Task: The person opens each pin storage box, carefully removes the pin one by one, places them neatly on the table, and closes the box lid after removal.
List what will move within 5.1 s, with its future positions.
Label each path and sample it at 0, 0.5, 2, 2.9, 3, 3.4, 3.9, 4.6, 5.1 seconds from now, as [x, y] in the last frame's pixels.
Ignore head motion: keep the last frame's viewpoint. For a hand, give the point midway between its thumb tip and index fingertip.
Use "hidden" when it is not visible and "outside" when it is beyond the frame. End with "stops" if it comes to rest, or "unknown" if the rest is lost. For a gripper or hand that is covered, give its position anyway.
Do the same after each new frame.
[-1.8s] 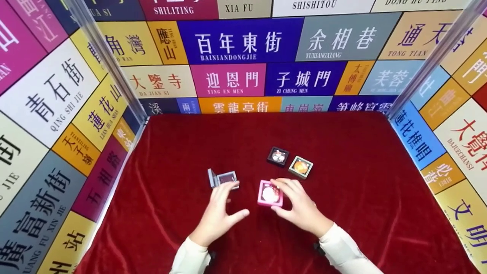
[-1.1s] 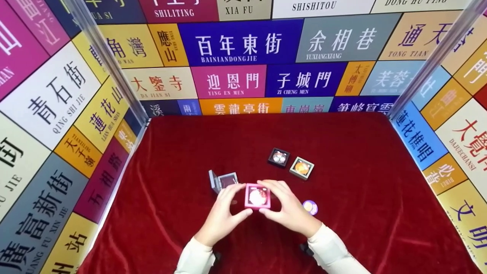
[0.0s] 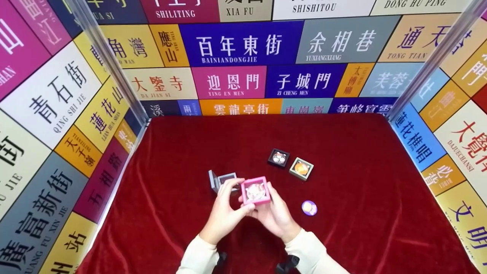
pink pin box: [256, 191] [249, 195] [253, 199] [250, 199] [250, 199] [249, 200] [251, 201] [256, 200] [258, 200]
red and white round pin: [256, 192] [247, 196] [250, 200] [248, 201] [247, 200] [247, 201] [249, 202] [254, 202] [255, 201]
left hand: [255, 188] [261, 188] [265, 195] [265, 193] [264, 192] [264, 195] [267, 196] stops
right hand: [262, 181] [254, 183] [258, 186] [257, 188] [257, 188] [257, 189] [260, 188] stops

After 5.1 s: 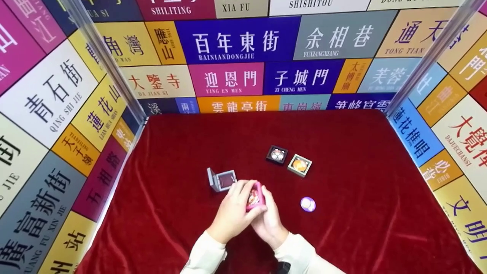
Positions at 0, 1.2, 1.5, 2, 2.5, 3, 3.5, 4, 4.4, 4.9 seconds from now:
left hand: [267, 190] [263, 185] [266, 190] [268, 190] [267, 190] [266, 188] [264, 187] [253, 182] [248, 185] [245, 187]

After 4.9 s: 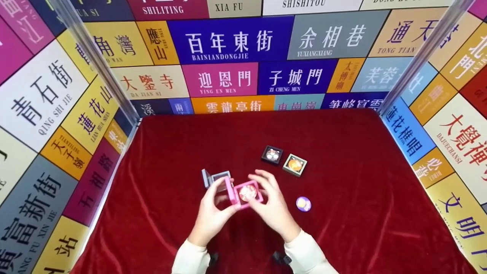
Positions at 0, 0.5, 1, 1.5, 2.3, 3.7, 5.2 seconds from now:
pink pin box: [244, 194] [245, 196] [242, 197] [229, 201] [223, 204] [221, 203] [213, 201]
red and white round pin: [247, 193] [247, 195] [264, 184] [296, 183] [323, 202] stops
black pin box: [272, 155] [272, 155] [272, 155] [272, 155] [272, 155] [272, 155] [265, 162]
white and brown patterned round pin: [272, 155] [272, 155] [272, 155] [272, 155] [272, 155] [272, 155] [266, 162]
left hand: [240, 188] [240, 190] [236, 191] [225, 194] [220, 198] [217, 198] [202, 200]
right hand: [253, 182] [249, 192] [265, 181] [297, 178] [326, 195] [307, 168] [271, 160]

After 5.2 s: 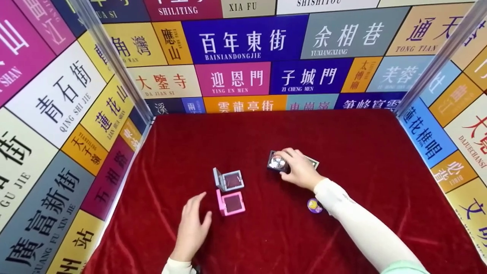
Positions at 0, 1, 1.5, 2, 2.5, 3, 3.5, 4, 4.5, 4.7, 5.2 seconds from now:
black pin box: [277, 162] [253, 208] [254, 204] [253, 207] [254, 208] [254, 208] [252, 212] stops
white and brown patterned round pin: [278, 162] [253, 209] [254, 203] [252, 207] [253, 208] [253, 209] [250, 213] stops
left hand: [213, 198] [254, 204] [259, 199] [265, 201] [265, 200] [266, 201] [265, 206] [265, 208] [268, 211] [270, 211] [267, 207]
right hand: [282, 161] [259, 203] [265, 189] [259, 193] [256, 192] [257, 193] [257, 200] [256, 203] [259, 205] stops

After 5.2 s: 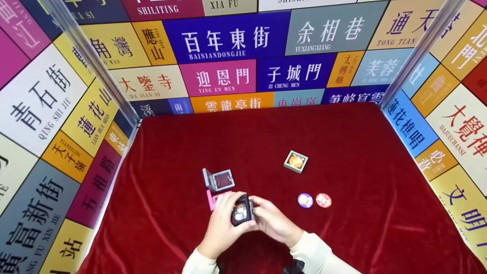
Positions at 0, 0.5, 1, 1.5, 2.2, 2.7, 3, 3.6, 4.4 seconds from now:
white and brown patterned round pin: [240, 212] [247, 211] [250, 209] [250, 208] [252, 208] [279, 190] [303, 198] [321, 210] [318, 215]
left hand: [257, 204] [248, 200] [244, 203] [244, 204] [247, 205] [243, 204] [241, 204] [239, 204] [236, 203]
right hand: [250, 203] [253, 201] [260, 197] [256, 198] [255, 204] [283, 186] [304, 193] [323, 207] [322, 214]

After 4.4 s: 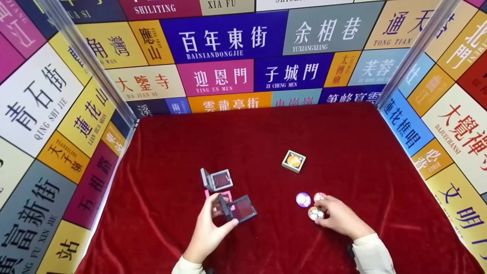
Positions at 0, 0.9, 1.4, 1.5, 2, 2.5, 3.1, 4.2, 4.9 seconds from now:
black pin box: [240, 209] [208, 186] [177, 179] [179, 179] [188, 185] stops
beige box with orange pin: [294, 161] [294, 161] [294, 161] [294, 161] [294, 161] [294, 161] [294, 161] [289, 161] [286, 168]
left hand: [234, 203] [204, 184] [174, 177] [176, 177] [186, 181] [190, 180] [186, 183] [179, 204] [182, 205]
right hand: [320, 213] [318, 212] [318, 212] [318, 212] [318, 211] [318, 211] [318, 198] [289, 162] [285, 165]

